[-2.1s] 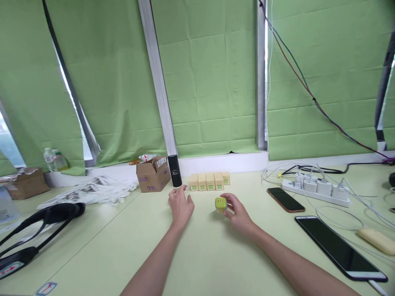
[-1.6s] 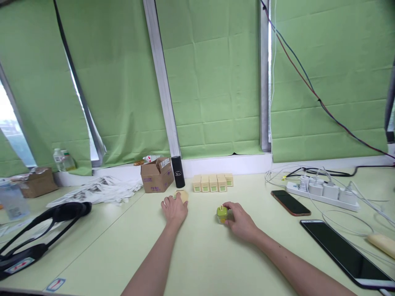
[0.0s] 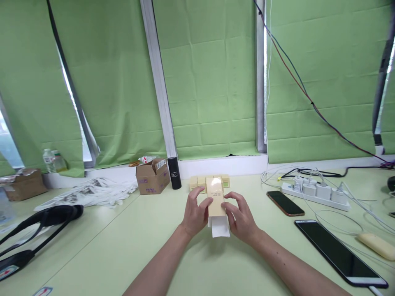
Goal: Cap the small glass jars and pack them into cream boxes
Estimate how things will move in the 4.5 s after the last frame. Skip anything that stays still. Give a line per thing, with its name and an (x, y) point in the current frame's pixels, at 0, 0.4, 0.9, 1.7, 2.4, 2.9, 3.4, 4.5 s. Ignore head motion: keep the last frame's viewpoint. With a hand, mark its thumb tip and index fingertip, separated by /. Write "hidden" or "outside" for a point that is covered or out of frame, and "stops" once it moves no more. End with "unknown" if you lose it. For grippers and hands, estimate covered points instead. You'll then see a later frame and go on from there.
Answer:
small cream cardboard box: (216, 203) (221, 208) (215, 194) (219, 200) (218, 202) (219, 202) (221, 201) (216, 197)
left hand: (207, 204)/(212, 199) (212, 211)/(214, 196) (210, 199)/(202, 186) (216, 205)/(216, 194) (215, 203)/(216, 194) (217, 204)/(217, 197) (216, 206)/(217, 193) (216, 203)/(212, 192)
right hand: (229, 211)/(221, 206) (227, 214)/(224, 197) (227, 207)/(227, 190) (228, 203)/(223, 192) stops

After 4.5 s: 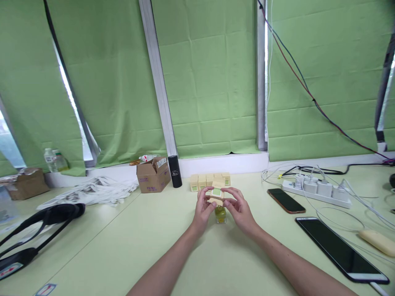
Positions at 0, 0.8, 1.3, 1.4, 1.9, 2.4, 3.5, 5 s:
small cream cardboard box: (217, 195) (216, 195) (217, 194) (217, 194) (217, 194) (217, 194) (203, 195) (211, 208)
left hand: (217, 201)/(213, 190) (216, 200)/(212, 192) (218, 201)/(213, 192) (218, 200)/(214, 192) (218, 199)/(214, 193) (214, 198)/(214, 189) (204, 197)/(199, 188) (206, 196)/(207, 192)
right hand: (226, 200)/(222, 191) (222, 205)/(221, 192) (223, 202)/(221, 191) (224, 201)/(222, 191) (224, 200)/(222, 192) (224, 199)/(222, 189) (225, 215)/(216, 201) (229, 216)/(224, 205)

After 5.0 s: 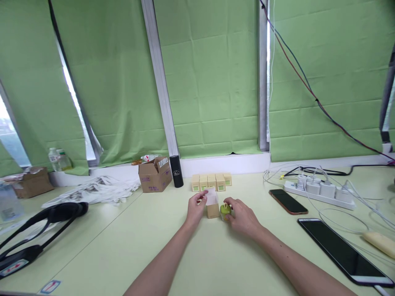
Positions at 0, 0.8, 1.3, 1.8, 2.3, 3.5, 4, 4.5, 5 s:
small glass jar with green lid: (225, 212) (226, 191) (226, 194) (224, 201) (222, 206) (222, 210) stops
small cream cardboard box: (212, 208) (222, 215) stops
left hand: (208, 196)/(209, 192) (216, 203)/(218, 196) (213, 206)/(218, 196) (211, 209)/(217, 197) (211, 209)/(217, 197) (211, 209)/(217, 197) (213, 206)/(217, 197) (217, 205)/(215, 198) (217, 207)/(215, 199)
right hand: (231, 217)/(225, 205) (230, 196)/(232, 187) (229, 198)/(231, 187) (227, 206)/(226, 196) (227, 211)/(223, 204) (225, 205)/(221, 208) (236, 195)/(233, 197) (234, 200)/(234, 195) (232, 202)/(233, 196)

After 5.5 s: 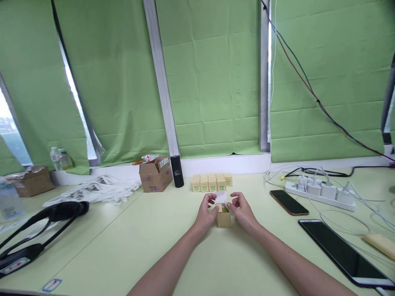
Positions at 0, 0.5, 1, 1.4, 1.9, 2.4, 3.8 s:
left hand: (218, 208)/(216, 200) (218, 207)/(215, 199) (218, 208)/(217, 200) (217, 208)/(218, 205) (217, 208)/(220, 209) (217, 212)/(220, 213) (207, 212)/(215, 205)
right hand: (228, 203)/(231, 197) (226, 205)/(229, 199) (226, 205)/(229, 199) (230, 203)/(228, 201) (228, 207)/(227, 209) (229, 210)/(228, 213) (236, 207)/(235, 200)

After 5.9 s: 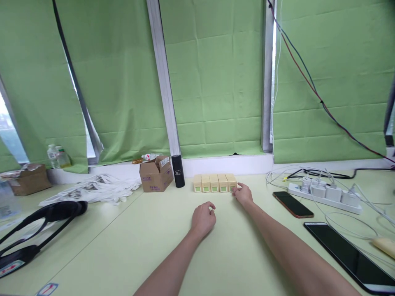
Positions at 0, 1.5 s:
right hand: (232, 189)/(235, 182) (327, 243)/(334, 224)

